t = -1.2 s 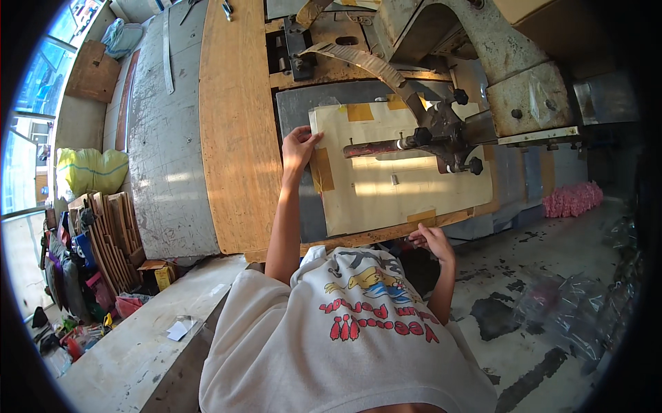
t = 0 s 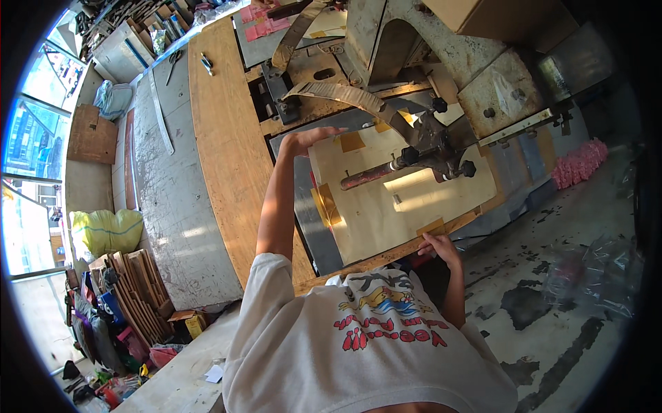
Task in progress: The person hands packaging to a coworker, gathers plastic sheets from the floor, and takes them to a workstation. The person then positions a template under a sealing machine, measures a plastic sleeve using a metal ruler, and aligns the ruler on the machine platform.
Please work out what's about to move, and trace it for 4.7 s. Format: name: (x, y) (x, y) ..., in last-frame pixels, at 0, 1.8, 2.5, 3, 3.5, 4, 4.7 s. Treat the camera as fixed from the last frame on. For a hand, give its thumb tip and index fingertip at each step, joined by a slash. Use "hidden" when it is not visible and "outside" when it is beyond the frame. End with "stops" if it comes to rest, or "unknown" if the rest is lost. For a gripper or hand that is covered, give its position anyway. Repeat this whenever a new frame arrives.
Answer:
cream template sheet with brown tape: (403, 189) (404, 174) stops
left hand: (339, 127)/(342, 125) (317, 142)/(318, 138) (330, 228)/(324, 231) (484, 204)/(477, 200) (482, 208)/(488, 192) (478, 206)/(482, 192) (477, 209)/(481, 194)
right hand: (426, 230)/(421, 244) (418, 232)/(407, 241) (459, 233)/(451, 243) (514, 200)/(508, 197) (523, 177)/(521, 174) (556, 168)/(555, 169) (540, 160)/(544, 159)

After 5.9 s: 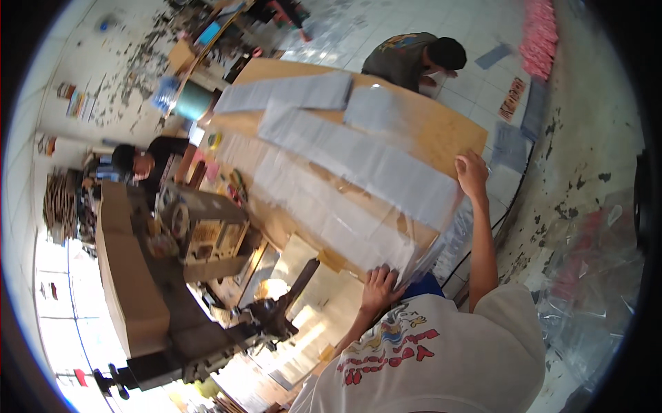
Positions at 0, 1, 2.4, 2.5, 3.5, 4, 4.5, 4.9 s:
cream template sheet with brown tape: (302, 315) (302, 315) (316, 313) (316, 311) (323, 309) (317, 311) (313, 311) (317, 306)
left hand: (403, 284)/(395, 270) (341, 348)/(344, 340) (277, 361)/(279, 358) (271, 359)/(273, 354) (290, 364)/(297, 356) (307, 378)/(310, 369) (307, 380)/(307, 372) (310, 376)/(311, 366)
right hand: (457, 161)/(458, 155) (372, 252)/(377, 234) (390, 302)/(405, 287) (390, 302)/(406, 288) (380, 316)/(387, 308) (357, 342)/(357, 339) (351, 343)/(353, 339) (354, 336)/(351, 330)

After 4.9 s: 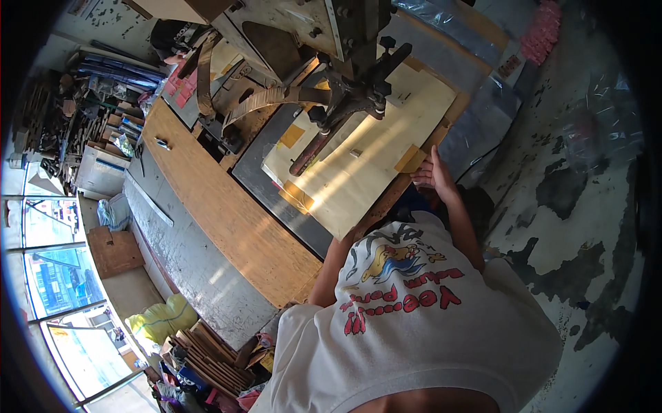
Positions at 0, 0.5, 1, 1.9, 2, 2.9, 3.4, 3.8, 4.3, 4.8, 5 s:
cream template sheet with brown tape: (362, 141) (361, 141) (367, 144) (377, 141) (380, 143) (395, 195) (422, 186) (450, 184) (323, 189) (264, 239) (259, 246)
left hand: (358, 231)/(357, 218) (366, 229)/(362, 208) (291, 209)/(294, 195) (313, 189)/(316, 188) (316, 191)/(319, 191) (334, 255)/(330, 245) (351, 270)/(350, 261) (358, 266)/(356, 261) (250, 275)/(239, 269) (214, 291)/(214, 290) (210, 291)/(209, 291)
right hand: (434, 143)/(416, 155) (442, 97)/(424, 99) (427, 102)/(424, 100) (430, 94)/(429, 91) (433, 96)/(432, 93) (472, 179)/(465, 174) (481, 187)/(476, 181) (481, 202)/(476, 191) (436, 168)/(420, 148) (320, 216)/(318, 213) (321, 234)/(323, 235)

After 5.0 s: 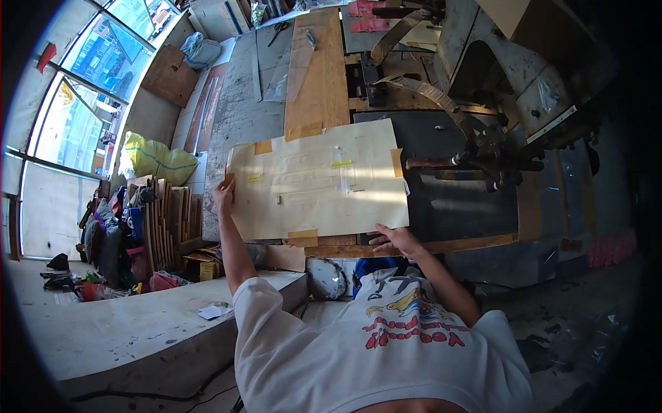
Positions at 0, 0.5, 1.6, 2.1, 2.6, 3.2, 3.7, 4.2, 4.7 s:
left hand: (233, 174)/(231, 174) (243, 170)/(229, 166) (458, 195)/(455, 173) (455, 197)/(452, 175) (453, 201)/(457, 189) (459, 202)/(459, 178) (455, 206)/(463, 196) stops
right hand: (376, 222)/(372, 224) (400, 244)/(393, 251) (471, 178)/(481, 171) (469, 181)/(476, 170) (462, 199)/(466, 186) (465, 199)/(468, 193) (494, 186)/(490, 181) (494, 173)/(491, 167) (490, 189)/(486, 184)

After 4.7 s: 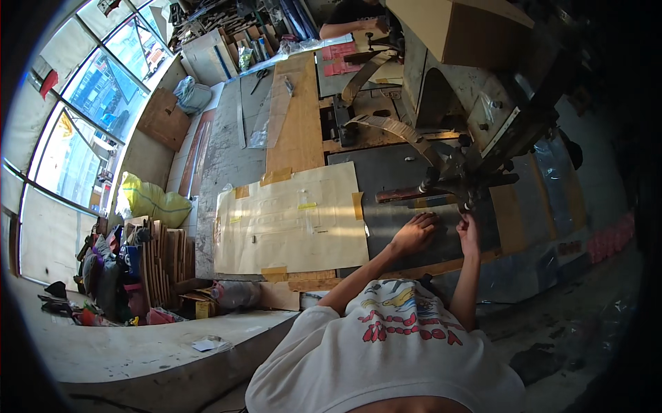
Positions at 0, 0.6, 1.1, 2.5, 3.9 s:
left hand: (432, 234)/(439, 223) (432, 239)/(432, 229) (438, 260)/(431, 255) (489, 239)/(484, 241) (487, 242)/(483, 238)
right hand: (467, 211)/(463, 207) (453, 245)/(445, 243) (469, 245)/(461, 255) (523, 215)/(515, 225) (509, 216)/(507, 224)

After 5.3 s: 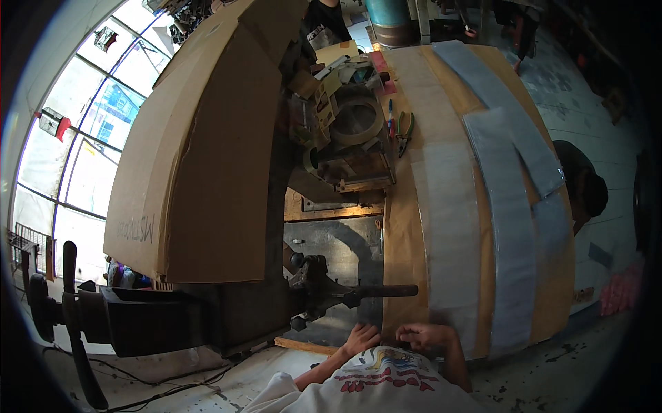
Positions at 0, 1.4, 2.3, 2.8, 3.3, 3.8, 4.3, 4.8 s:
small plastic strip with brown tape: hidden (348, 66) (328, 55) (325, 65) (467, 117) (492, 257) (453, 259) (479, 222)
right hand: (398, 334)/(399, 332) (416, 317)/(422, 322) (334, 53)/(339, 52) (340, 56)/(333, 54) (498, 140)/(496, 137) (507, 254)/(494, 245) (458, 268)/(454, 245) (465, 226)/(478, 218)

